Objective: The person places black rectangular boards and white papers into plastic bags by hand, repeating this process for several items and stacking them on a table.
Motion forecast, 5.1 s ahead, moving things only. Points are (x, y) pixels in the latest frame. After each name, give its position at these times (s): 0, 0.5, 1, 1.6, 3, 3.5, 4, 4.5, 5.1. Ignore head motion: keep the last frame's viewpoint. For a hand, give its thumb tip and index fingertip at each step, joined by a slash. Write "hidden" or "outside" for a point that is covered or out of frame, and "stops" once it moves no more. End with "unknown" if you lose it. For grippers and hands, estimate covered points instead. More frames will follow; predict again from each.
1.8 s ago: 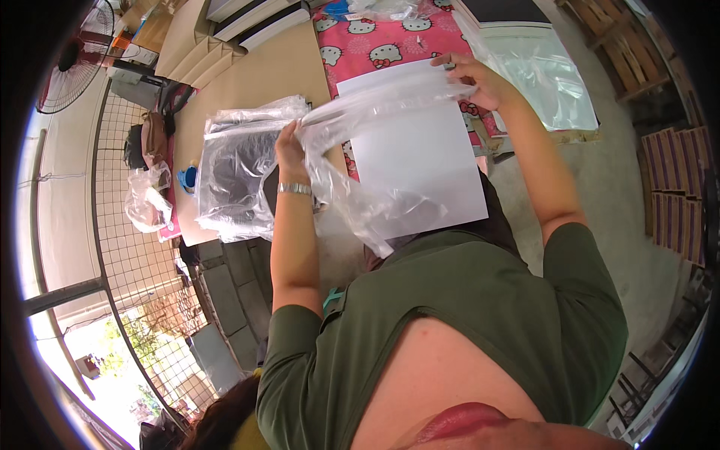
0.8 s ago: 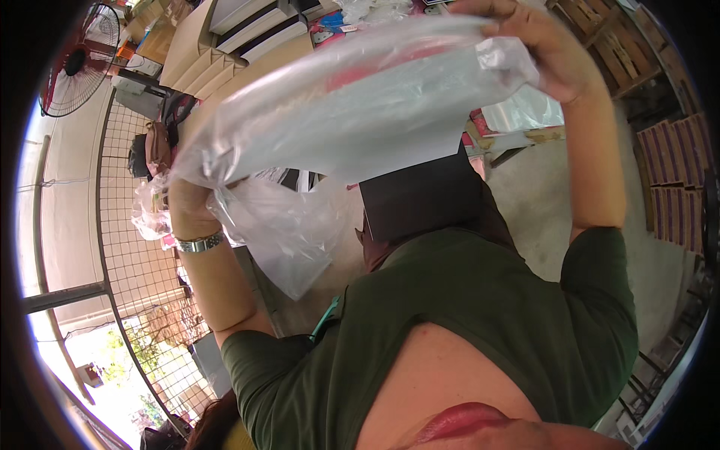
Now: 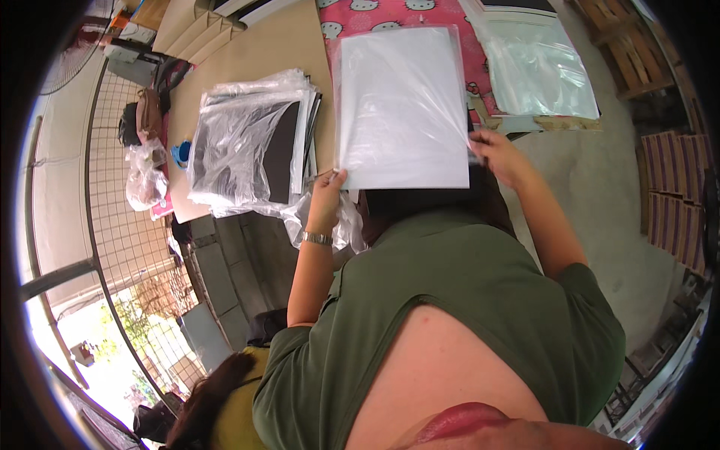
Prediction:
white rectangular sheet: (403, 109) (416, 139) (419, 140) (412, 138) (244, 160) (247, 151) (251, 131) (244, 133) (233, 151)
clear plastic bag: (402, 101) (409, 136) (414, 138) (407, 139) (242, 160) (246, 151) (248, 132) (244, 134) (233, 151)
clear plastic bag: (332, 225) (311, 252) (317, 249) (355, 257) (316, 241) (320, 236) (270, 217) (280, 223) (239, 229)
left hand: (343, 170)/(349, 174) (351, 206)/(341, 195) (363, 224)/(359, 215) (359, 213)/(364, 210) (280, 204)/(279, 203) (314, 187)/(295, 173) (209, 181)/(195, 186) (230, 180)/(215, 182) (276, 180)/(253, 169)
right hand: (471, 146)/(467, 142) (488, 201)/(486, 204) (496, 195)/(492, 204) (490, 203)/(488, 201) (301, 159)/(292, 139) (314, 153)/(318, 136) (320, 101)/(323, 82) (293, 115)/(297, 97) (295, 123)/(297, 104)

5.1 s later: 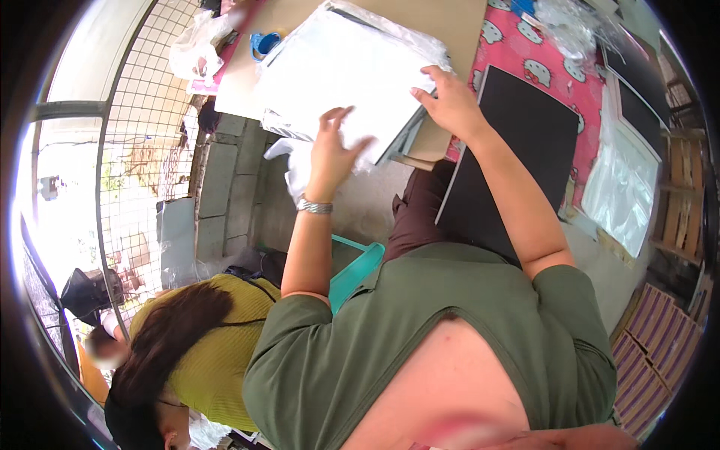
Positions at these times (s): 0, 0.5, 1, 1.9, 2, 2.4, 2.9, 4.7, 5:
white rectangular sheet: (343, 81) (373, 82) stops
clear plastic bag: (343, 81) (373, 82) stops
clear plastic bag: (295, 163) (335, 181) (483, 216) (491, 194) (485, 199) (490, 203) (493, 197) (501, 185) (534, 184)
left hand: (365, 137)/(346, 110) (425, 145)/(422, 132) (478, 161)/(483, 131) (489, 173)/(489, 159) (481, 166)/(483, 161) (492, 177)/(494, 147) (480, 163)/(479, 126) (398, 128)/(420, 128) (470, 157)/(475, 157)
right hand: (418, 94)/(428, 77) (465, 168)/(466, 135) (504, 167)/(500, 161) (536, 120)/(526, 124) (537, 117)/(526, 125) (538, 107)/(528, 120) (507, 131)/(500, 124) (573, 191)/(563, 196) (597, 148)/(586, 141)

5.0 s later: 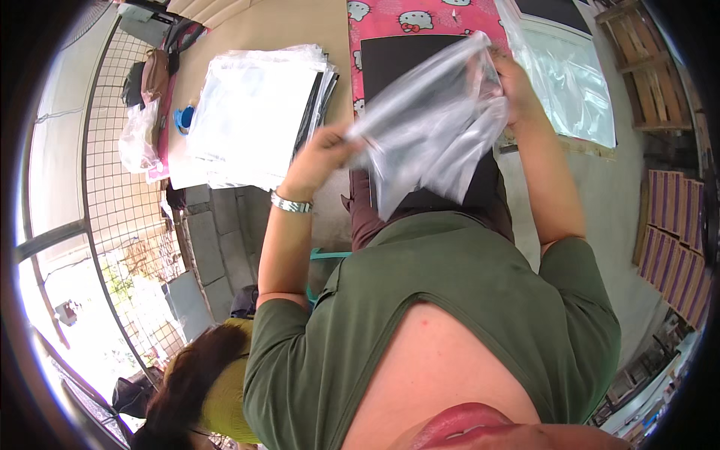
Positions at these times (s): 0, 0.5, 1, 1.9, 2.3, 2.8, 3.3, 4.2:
clear plastic bag: (430, 126) (407, 98) (416, 47) (410, 39) (406, 51) (381, 46) (238, 109) (249, 112)
black rectangular board: (425, 118) (425, 118) (427, 125) (415, 48) (406, 51) (380, 47) (236, 111) (249, 112)
left hand: (352, 136)/(360, 132) (311, 97)/(328, 92) (355, 46)/(353, 51) (315, 73)/(315, 77) (306, 104)/(322, 88) (344, 109)/(342, 101) (258, 156)/(233, 167) (298, 150)/(271, 162)
right hand: (483, 56)/(469, 56) (485, 55)/(475, 53) (467, 41)/(472, 42) (522, 73)/(508, 60) (519, 77)/(510, 64) (442, 72)/(452, 60) (291, 77)/(294, 64) (545, 96)/(547, 83)

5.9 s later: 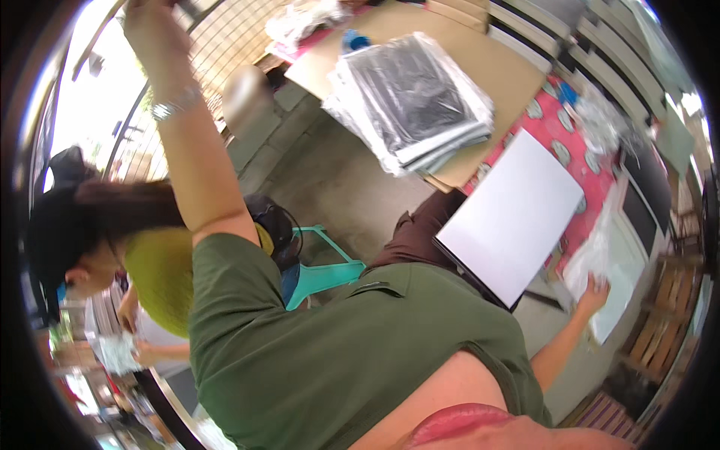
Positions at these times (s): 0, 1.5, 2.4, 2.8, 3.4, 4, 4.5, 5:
white rectangular sheet: (512, 214) (512, 214) (512, 214) (512, 214) (512, 214) (583, 194) (564, 191) (539, 184)
clear plastic bag: (591, 256) (548, 255) (545, 251) (545, 224) (551, 166) (600, 143) (566, 175) (545, 176)
left hand: outside (539, 214)/(539, 209) (483, 203)/(491, 198) (487, 190)/(498, 189) (512, 123)/(517, 130) (549, 75)/(544, 81) (486, 127)/(484, 132) (488, 161)/(485, 153)
right hand: (593, 277)/(604, 279) (552, 236)/(551, 239) (605, 239)/(592, 230) (593, 225)/(587, 218) (590, 196)/(588, 188) (647, 187)/(643, 180) (602, 251)/(600, 233) (576, 232)/(578, 225)

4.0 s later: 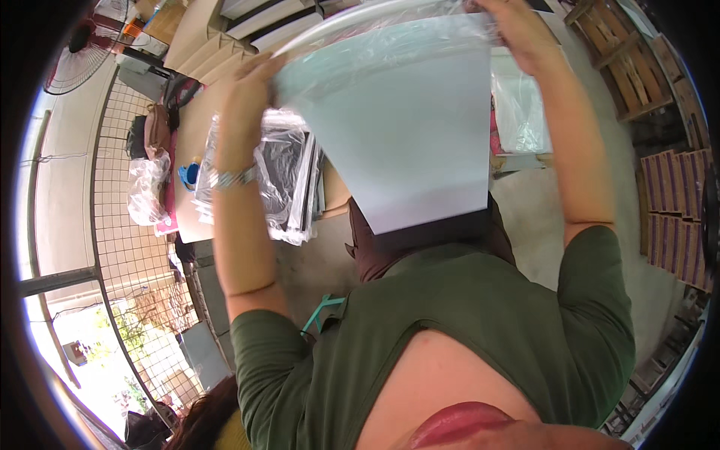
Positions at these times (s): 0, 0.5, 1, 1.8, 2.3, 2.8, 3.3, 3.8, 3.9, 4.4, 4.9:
white rectangular sheet: (405, 118) (399, 125) (394, 122) (402, 173) (400, 164) (327, 156) (256, 179) (251, 183) stops
clear plastic bag: (382, 39) (386, 105) (391, 109) (394, 161) (399, 165) (327, 156) (256, 178) (251, 183) stops
clear plastic bag: hidden hidden hidden hidden hidden hidden (533, 107) (537, 106) (539, 107) (491, 130) (424, 190)
left hand: (275, 62)/(282, 68) (295, 158)/(300, 161) (340, 159)/(335, 152) (374, 249)/(370, 240) (363, 233)/(364, 232) (314, 238)/(317, 231) (270, 224)/(276, 228) (299, 218)/(291, 215) (318, 209)/(313, 204) (417, 197)/(406, 170) (387, 185)/(374, 183)
right hand: (471, 8)/(461, 6) (501, 109)/(481, 97) (467, 114)/(465, 101) (491, 198)/(490, 192) (482, 222)/(485, 220) (425, 199)/(429, 198) (494, 112)/(498, 99) (523, 126)/(526, 121) (521, 132)/(522, 126) (452, 155)/(453, 148) (416, 164)/(421, 170)

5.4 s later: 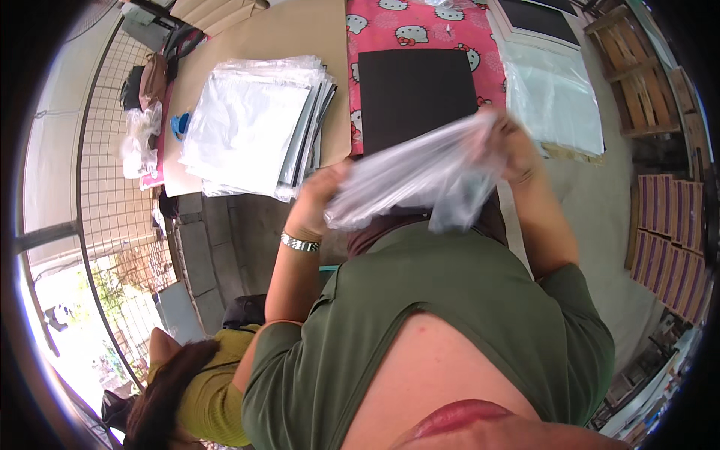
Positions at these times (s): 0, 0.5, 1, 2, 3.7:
black board with white back: (419, 118) (419, 118) (419, 118) (421, 136) (431, 221)
clear plastic bag: (422, 174) (395, 167) (380, 150) (411, 66) (431, 218)
left hand: (336, 164)/(354, 165) (328, 159)/(340, 154) (295, 139)/(318, 116) (364, 71)/(362, 71) (378, 183)/(380, 163)
right hand: (489, 145)/(469, 143) (481, 130)/(467, 128) (483, 138)/(464, 133) (470, 58)/(470, 55) (495, 160)/(483, 160)

